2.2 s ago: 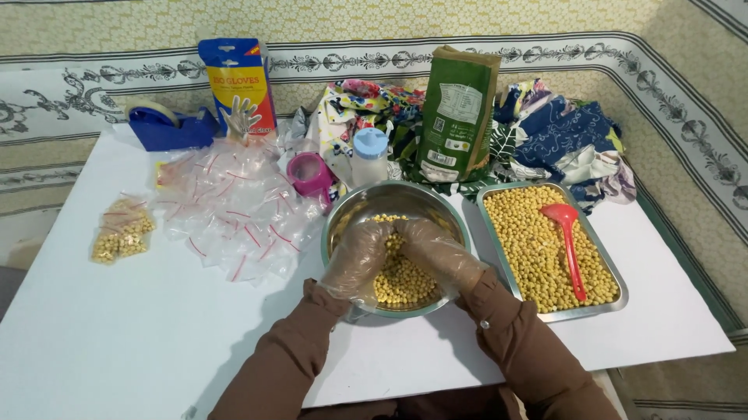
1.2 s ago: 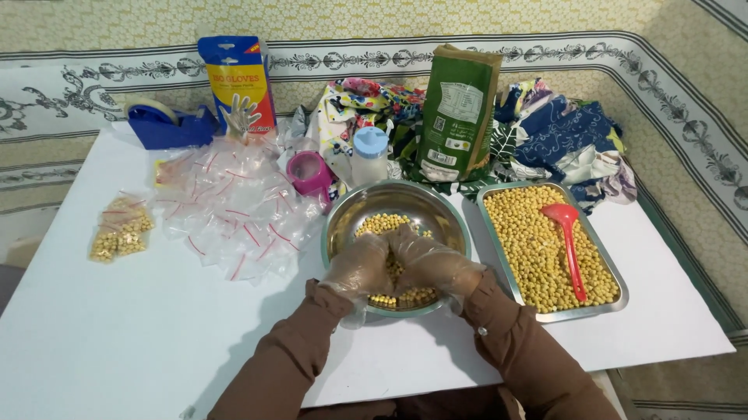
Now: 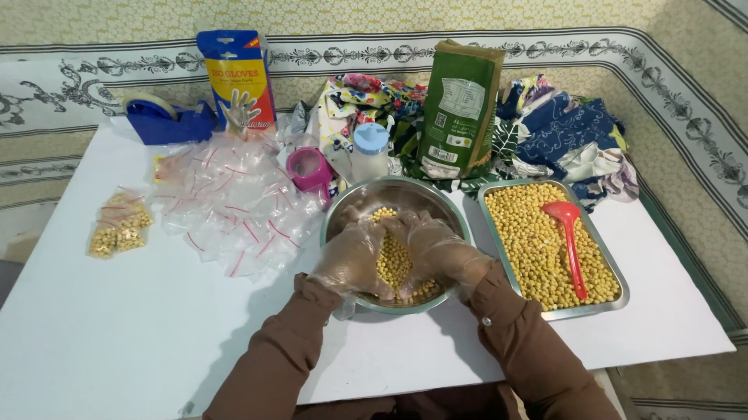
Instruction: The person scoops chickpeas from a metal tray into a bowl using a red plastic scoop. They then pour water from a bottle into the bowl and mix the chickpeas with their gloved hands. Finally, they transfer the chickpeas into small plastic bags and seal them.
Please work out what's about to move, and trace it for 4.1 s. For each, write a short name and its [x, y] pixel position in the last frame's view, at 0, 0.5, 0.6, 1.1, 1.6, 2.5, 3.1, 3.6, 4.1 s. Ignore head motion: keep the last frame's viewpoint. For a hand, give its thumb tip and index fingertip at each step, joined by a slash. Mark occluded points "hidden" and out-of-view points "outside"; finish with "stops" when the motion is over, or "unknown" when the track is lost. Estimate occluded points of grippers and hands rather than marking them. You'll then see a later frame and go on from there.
left hand: [398, 296]/[379, 235] [378, 235]/[385, 220] [370, 227]/[376, 209] [391, 250]/[382, 216] [401, 258]/[381, 239] [390, 233]/[387, 201] [413, 267]/[407, 243] [388, 222]/[388, 206] [388, 293]/[374, 248]
right hand: [402, 303]/[392, 222] [385, 249]/[389, 240] [387, 224]/[386, 230] [386, 243]/[404, 214] [383, 291]/[394, 230] [380, 229]/[382, 210] [383, 272]/[390, 242] [384, 236]/[384, 227] [407, 306]/[401, 225]

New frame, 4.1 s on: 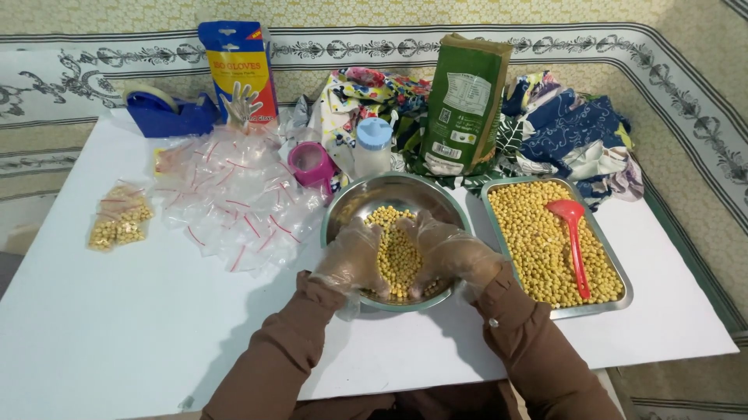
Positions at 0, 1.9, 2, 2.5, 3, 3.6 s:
left hand: [390, 291]/[376, 245] [382, 244]/[400, 243] [364, 230]/[396, 230] [385, 235]/[393, 207] [383, 276]/[385, 252] [373, 225]/[376, 210]
right hand: [409, 305]/[403, 222] [392, 259]/[385, 243] [401, 240]/[385, 235] [389, 230]/[388, 209] [399, 284]/[394, 231] [391, 218]/[372, 209]

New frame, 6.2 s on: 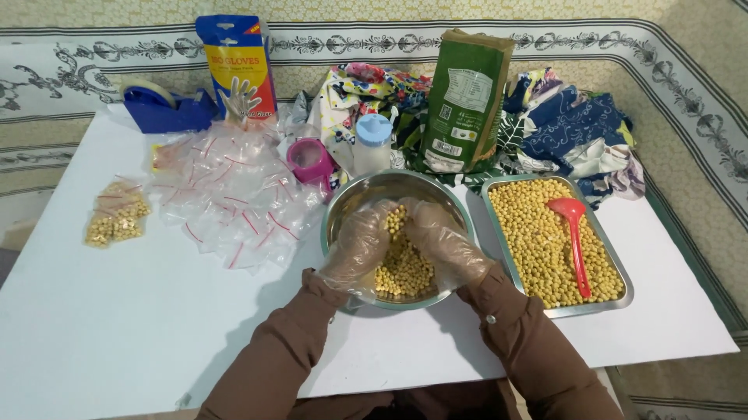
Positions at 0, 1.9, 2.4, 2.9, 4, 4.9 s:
left hand: [385, 211]/[417, 201] [400, 277]/[377, 227] [389, 239]/[393, 238] [391, 221]/[400, 200] [376, 231]/[393, 247] [386, 268]/[379, 237]
right hand: [401, 224]/[384, 212] [394, 255]/[407, 214] [388, 254]/[395, 229] [406, 226]/[399, 209] [400, 223]/[387, 228] [387, 292]/[396, 217]

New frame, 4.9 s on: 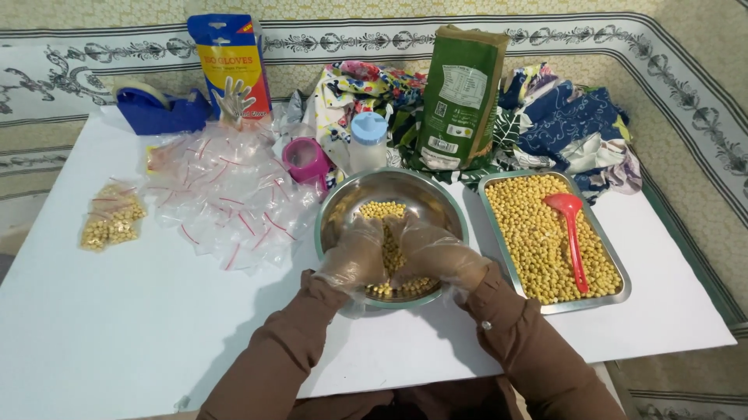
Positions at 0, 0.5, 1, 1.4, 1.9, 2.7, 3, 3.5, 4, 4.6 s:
yellow chickpeas: [392, 251] [394, 253] [395, 254] [391, 250] [396, 254] [396, 253] [396, 256] [375, 267] stops
left hand: [383, 268]/[376, 237] [374, 214]/[400, 212] [383, 207]/[377, 207] [394, 257]/[381, 241] [369, 210]/[394, 209] [388, 209]/[393, 208] [387, 213]/[386, 205] [379, 223]/[380, 215] [327, 233]/[331, 219] [303, 228]/[300, 194]
right hand: [383, 293]/[392, 217] [399, 224]/[385, 222] [380, 219]/[379, 201] [380, 286]/[389, 220] [387, 240]/[392, 234] [408, 206]/[386, 196] [387, 215]/[386, 216] [394, 224]/[380, 222] [373, 234]/[371, 225] [342, 206]/[341, 197]

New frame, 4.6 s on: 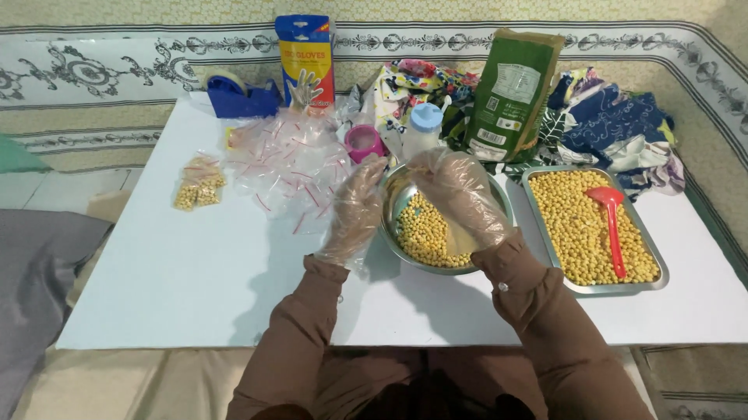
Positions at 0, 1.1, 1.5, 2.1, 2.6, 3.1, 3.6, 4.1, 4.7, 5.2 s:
small clear zip bag: hidden [294, 179] [298, 176] [343, 166] [422, 178] [428, 190] stops
left hand: [381, 184]/[381, 156] [295, 165]/[283, 164] [295, 178]/[287, 156] [349, 187]/[323, 147] [449, 191]/[425, 146] [430, 209]/[416, 165] [432, 205]/[421, 164] [435, 205]/[425, 170] [441, 203]/[432, 175] [434, 192]/[431, 176]
right hand: [407, 175]/[404, 169] [292, 169]/[305, 161] [302, 163]/[310, 160] [358, 155]/[353, 140] [430, 176]/[432, 163] [428, 182]/[429, 164] [430, 186]/[430, 172] [427, 186]/[430, 185] [435, 184]/[440, 177] [434, 193]/[434, 175]

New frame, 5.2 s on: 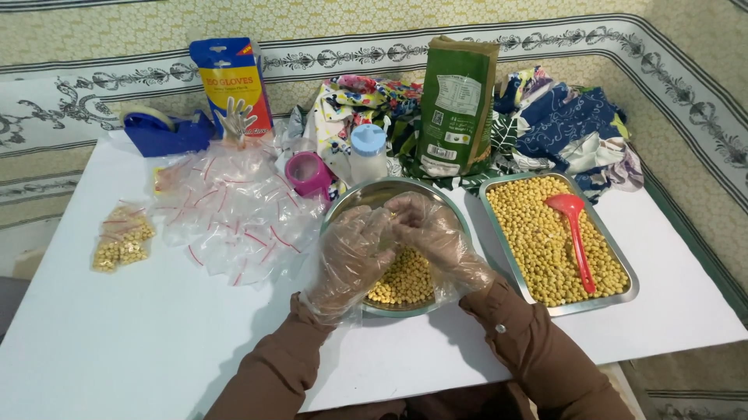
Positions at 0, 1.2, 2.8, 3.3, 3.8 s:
yellow chickpeas: [403, 278] [394, 276] [396, 275] [396, 275] [382, 270]
small clear zip bag: [379, 228] [371, 224] [383, 223] [382, 217] [369, 205]
left hand: [388, 228]/[381, 211] [399, 232]/[389, 202] [425, 234]/[412, 218] [389, 210]/[390, 198] [386, 202]/[379, 183]
right hand: [388, 229]/[386, 208] [386, 279]/[397, 233] [387, 212]/[376, 206] [400, 207]/[390, 206] [383, 274]/[373, 269]

